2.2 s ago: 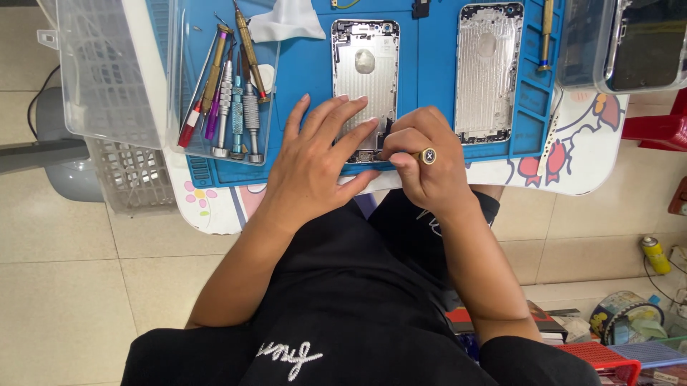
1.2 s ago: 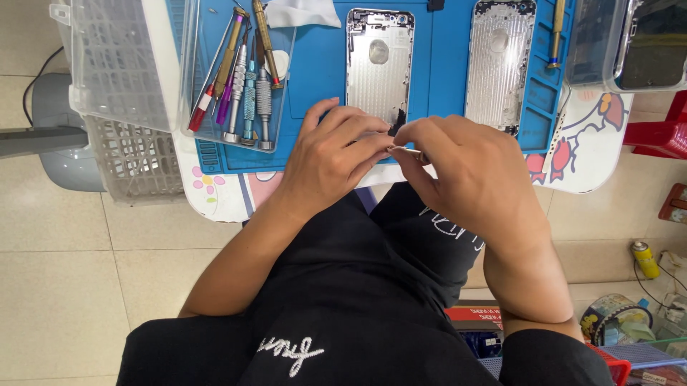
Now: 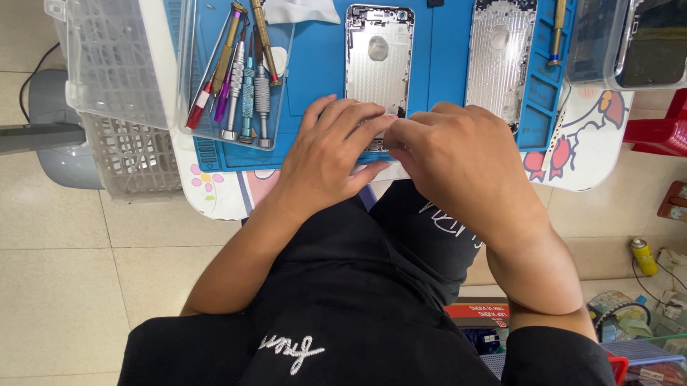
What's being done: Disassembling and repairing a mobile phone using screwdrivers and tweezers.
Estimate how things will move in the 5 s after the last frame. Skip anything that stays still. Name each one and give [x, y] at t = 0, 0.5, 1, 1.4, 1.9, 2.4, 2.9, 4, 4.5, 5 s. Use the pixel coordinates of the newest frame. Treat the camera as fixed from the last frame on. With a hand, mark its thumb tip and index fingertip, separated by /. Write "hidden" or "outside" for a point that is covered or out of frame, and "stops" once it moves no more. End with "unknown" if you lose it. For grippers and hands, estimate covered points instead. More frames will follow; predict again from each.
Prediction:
gold precision screwdriver: hidden [399, 144] [396, 145] [445, 144] [445, 145] [445, 145] [474, 116] [502, 117] [500, 117] [484, 132]
left hand: [385, 166]/[389, 117] [384, 167]/[390, 117] [387, 168]/[392, 116] [390, 158]/[391, 131] [386, 150]/[385, 142] [387, 151]/[383, 142] [392, 152]/[389, 146] [464, 22]/[463, 21] [442, 35]/[464, 19] [349, 121]/[380, 98]
right hand: [394, 148]/[401, 144] [387, 154]/[395, 134] [393, 146]/[386, 131] [434, 148]/[431, 116] [434, 152]/[437, 121] [432, 151]/[439, 121] [464, 116]/[496, 94] [495, 115]/[523, 102] [493, 115]/[521, 103] [495, 141]/[500, 129]

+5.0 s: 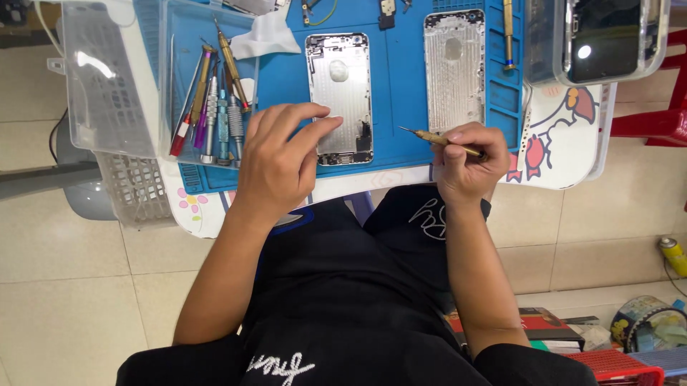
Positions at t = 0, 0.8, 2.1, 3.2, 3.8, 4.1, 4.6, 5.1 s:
gold precision screwdriver: [442, 142] [396, 151] [376, 156] [347, 157] [346, 159] [345, 160] [345, 161] [350, 161]
left hand: [310, 143]/[333, 120] [317, 140]/[332, 121] [322, 136]/[331, 121] [324, 148]/[330, 122] [326, 151]/[331, 123] [325, 147]/[330, 126] [323, 147]/[331, 125] [323, 142]/[331, 127]
right hand: [451, 150]/[459, 138] [401, 165]/[400, 145] [356, 160]/[356, 156] [338, 163]/[347, 156] [325, 179]/[328, 158] [334, 167]/[329, 156] [333, 172]/[339, 159] [347, 166]/[339, 148]

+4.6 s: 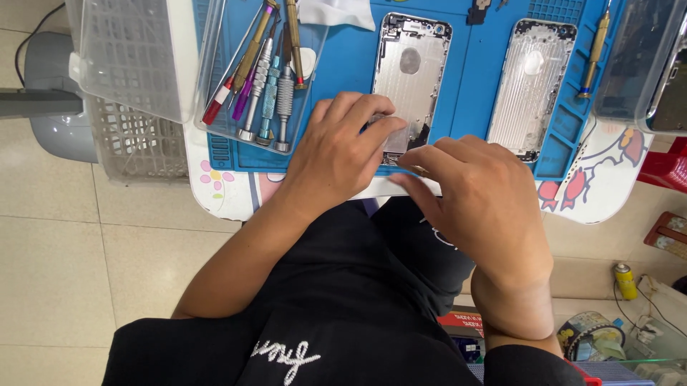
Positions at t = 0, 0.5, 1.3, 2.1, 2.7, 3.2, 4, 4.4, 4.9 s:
gold precision screwdriver: [414, 169] [422, 171] [478, 167] [518, 139] [529, 142] [527, 145] [522, 142] [520, 140] [518, 137]
left hand: [379, 143]/[398, 123] [382, 139]/[398, 125] [403, 164]/[407, 130] [399, 150]/[394, 149] [401, 156]/[395, 156] [448, 134]/[456, 131] [483, 39]/[490, 34] [484, 38]/[492, 31] [443, 53]/[477, 29]
right hand: [398, 178]/[409, 165] [416, 175]/[414, 154] [457, 169]/[475, 133] [526, 144]/[527, 140] [535, 153]/[538, 146] [534, 150]/[533, 145] [528, 146]/[528, 140] [525, 144]/[525, 140] [524, 141]/[524, 137]

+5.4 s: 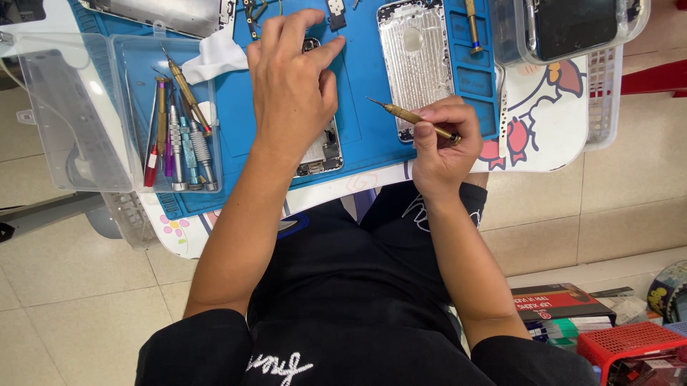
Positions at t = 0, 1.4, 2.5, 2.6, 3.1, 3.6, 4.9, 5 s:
gold precision screwdriver: [416, 120] [413, 121] [412, 121] [411, 120] [411, 120] [407, 119] [380, 147] [381, 146]
left hand: [322, 72]/[341, 42] [325, 73]/[350, 45] [322, 75]/[345, 56] [322, 73]/[345, 57] [297, 118]/[312, 90] [291, 188]/[280, 154] [306, 179]/[296, 174] [309, 178]/[299, 169]
right hand: [420, 123]/[427, 117] [414, 123]/[424, 118] [412, 124]/[423, 117] [410, 122]/[421, 118] [418, 124]/[425, 117] [430, 118]/[425, 117] [381, 150]/[384, 138] [383, 149]/[384, 137]

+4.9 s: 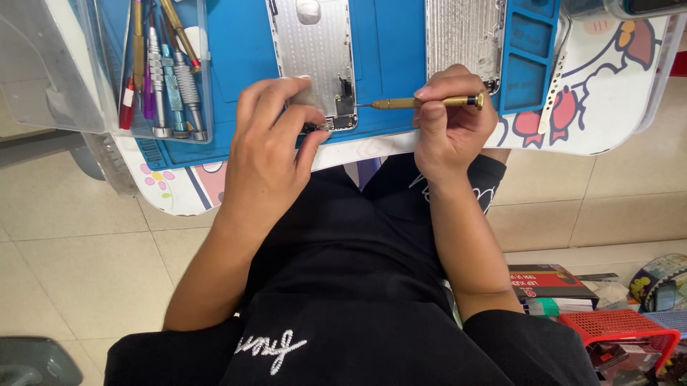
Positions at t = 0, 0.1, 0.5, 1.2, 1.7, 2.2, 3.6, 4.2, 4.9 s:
gold precision screwdriver: [423, 103] [424, 101] [424, 101] [420, 99] [421, 99] [421, 97] [418, 102] [422, 98] [449, 109]
left hand: [326, 134]/[315, 128] [329, 134]/[320, 121] [327, 133]/[318, 119] [327, 134]/[316, 121] [328, 132]/[315, 125] [328, 131]/[325, 117] [335, 131]/[328, 117] [330, 130]/[321, 122] [323, 127]/[317, 115]
right hand: [427, 106]/[427, 92] [429, 105]/[428, 91] [427, 102]/[425, 90] [422, 102]/[425, 89] [423, 100]/[424, 89] [424, 100]/[425, 87] [422, 103]/[422, 92] [424, 99]/[425, 88] [459, 97]/[432, 131]

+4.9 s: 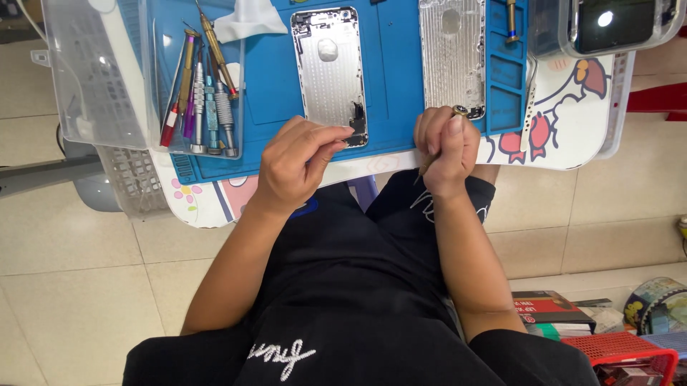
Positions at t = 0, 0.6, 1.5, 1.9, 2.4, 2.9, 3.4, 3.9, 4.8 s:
gold precision screwdriver: [449, 129] [393, 174] [410, 163] [397, 179] [435, 100] [433, 61] [432, 23] [445, 40] [410, 147]
small metal bracket: hidden [350, 171] [365, 172] [362, 172] [400, 95] [385, 23] [383, 25] [373, 26] hidden
left hand: [348, 142]/[346, 132] [355, 175]/[338, 141] [362, 180]/[356, 164] [359, 176]/[353, 161] [356, 161]/[348, 137] [354, 160]/[345, 134] [357, 158]/[349, 131] [352, 155]/[348, 128] [319, 160]/[317, 134]
right hand: [457, 119]/[435, 148] [362, 174]/[355, 165] [376, 168]/[379, 163] [361, 176]/[371, 159] [405, 105]/[410, 92] [404, 20]/[413, 25] [400, 22]/[408, 26] [424, 30]/[417, 18] [412, 144]/[404, 138]

